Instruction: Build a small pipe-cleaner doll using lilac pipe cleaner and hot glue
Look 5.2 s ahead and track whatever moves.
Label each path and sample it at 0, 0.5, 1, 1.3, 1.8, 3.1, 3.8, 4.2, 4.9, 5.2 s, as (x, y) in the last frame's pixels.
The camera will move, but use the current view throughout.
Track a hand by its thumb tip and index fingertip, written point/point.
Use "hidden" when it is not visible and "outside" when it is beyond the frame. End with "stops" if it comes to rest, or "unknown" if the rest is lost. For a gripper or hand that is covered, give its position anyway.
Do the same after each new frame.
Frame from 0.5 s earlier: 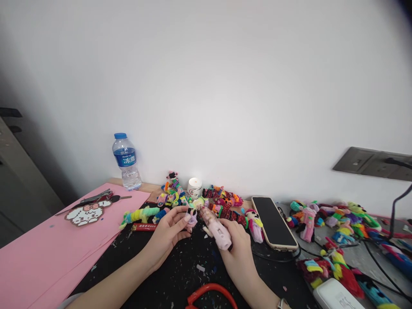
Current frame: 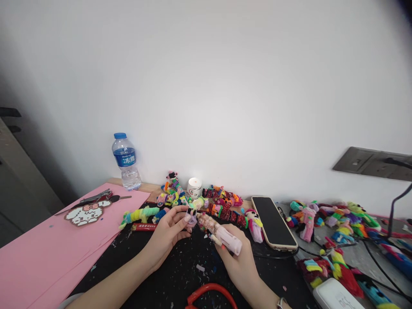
pale pink hot glue gun: (221, 234) (219, 235) (220, 235) (221, 235) (221, 233) (218, 228) (203, 247) (203, 254) stops
small lilac pipe-cleaner doll: (192, 219) (191, 221) (192, 220) (191, 220) (192, 220) (193, 220) (192, 220) (200, 235) stops
left hand: (190, 216)/(189, 209) (192, 217)/(190, 210) (191, 217)/(190, 210) (191, 217)/(189, 209) (191, 217)/(189, 210) (191, 218)/(190, 210) (191, 219)/(189, 210) (199, 237)/(200, 227) stops
right hand: (218, 240)/(216, 237) (218, 241)/(215, 241) (218, 241)/(216, 240) (219, 241)/(215, 239) (219, 239)/(216, 239) (223, 238)/(216, 226) (221, 250)/(212, 236) (214, 248)/(210, 248) (218, 246)/(211, 247) (219, 245)/(212, 247)

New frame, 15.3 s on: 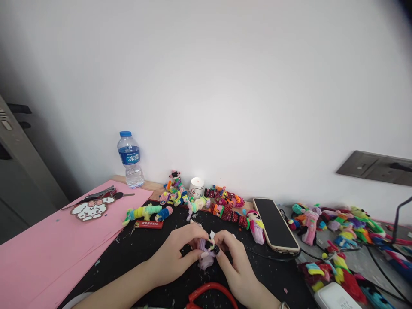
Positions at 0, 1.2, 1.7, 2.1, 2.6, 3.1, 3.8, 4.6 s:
pale pink hot glue gun: (206, 259) (206, 259) (206, 259) (206, 259) (208, 242) (222, 233) stops
small lilac pipe-cleaner doll: (205, 245) (206, 240) (201, 229) (192, 214) (186, 208) (193, 216) stops
left hand: (202, 251)/(210, 243) (203, 248)/(207, 236) (200, 229)/(198, 220) (192, 213)/(188, 206) (186, 208)/(182, 200) (192, 215)/(191, 207) stops
right hand: (218, 247)/(215, 253) (222, 246)/(215, 246) (224, 245)/(217, 239) (225, 248)/(215, 234) (226, 252)/(216, 235) (219, 237)/(215, 233) (220, 240)/(217, 240) (221, 240)/(217, 237)

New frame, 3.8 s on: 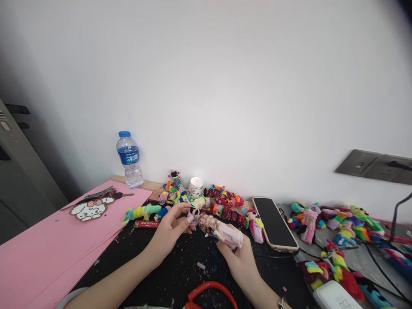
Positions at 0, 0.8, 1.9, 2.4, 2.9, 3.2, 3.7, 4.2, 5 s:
pale pink hot glue gun: (222, 232) (223, 231) (222, 226) (204, 243) (205, 253) stops
small lilac pipe-cleaner doll: (193, 216) (192, 217) (192, 215) (192, 219) (202, 232) (201, 232) (204, 234) stops
left hand: (192, 215)/(192, 208) (192, 216)/(191, 209) (190, 214)/(188, 207) (192, 221)/(192, 212) (199, 237)/(203, 227) (200, 235)/(203, 226) (201, 239)/(204, 229) (201, 240)/(205, 230) (202, 240)/(208, 232)
right hand: (219, 239)/(216, 239) (221, 239)/(217, 237) (222, 236)/(217, 228) (222, 249)/(212, 230) (217, 242)/(210, 245) (219, 242)/(210, 243) (221, 242)/(212, 243) (219, 240)/(213, 245) (218, 241)/(213, 247)

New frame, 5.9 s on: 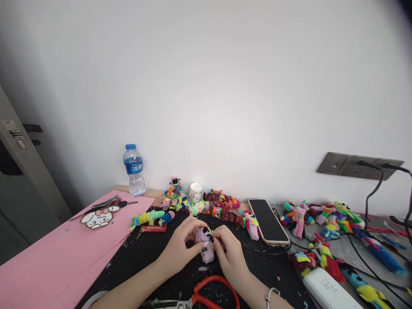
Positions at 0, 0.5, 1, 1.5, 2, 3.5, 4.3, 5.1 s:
small lilac pipe-cleaner doll: (203, 234) (203, 234) (203, 234) (204, 234) (204, 234) (200, 234) (195, 231) (195, 230)
left hand: (206, 242)/(209, 230) (204, 241)/(207, 227) (204, 242)/(208, 230) (204, 242)/(208, 230) (204, 243)/(208, 231) (200, 240)/(205, 229) (196, 236)/(201, 225) (196, 236)/(200, 224)
right hand: (216, 239)/(213, 245) (216, 238)/(213, 245) (216, 238)/(213, 245) (216, 239)/(213, 246) (216, 240)/(213, 247) (214, 240)/(213, 249) (215, 239)/(214, 250) (234, 215)/(233, 213)

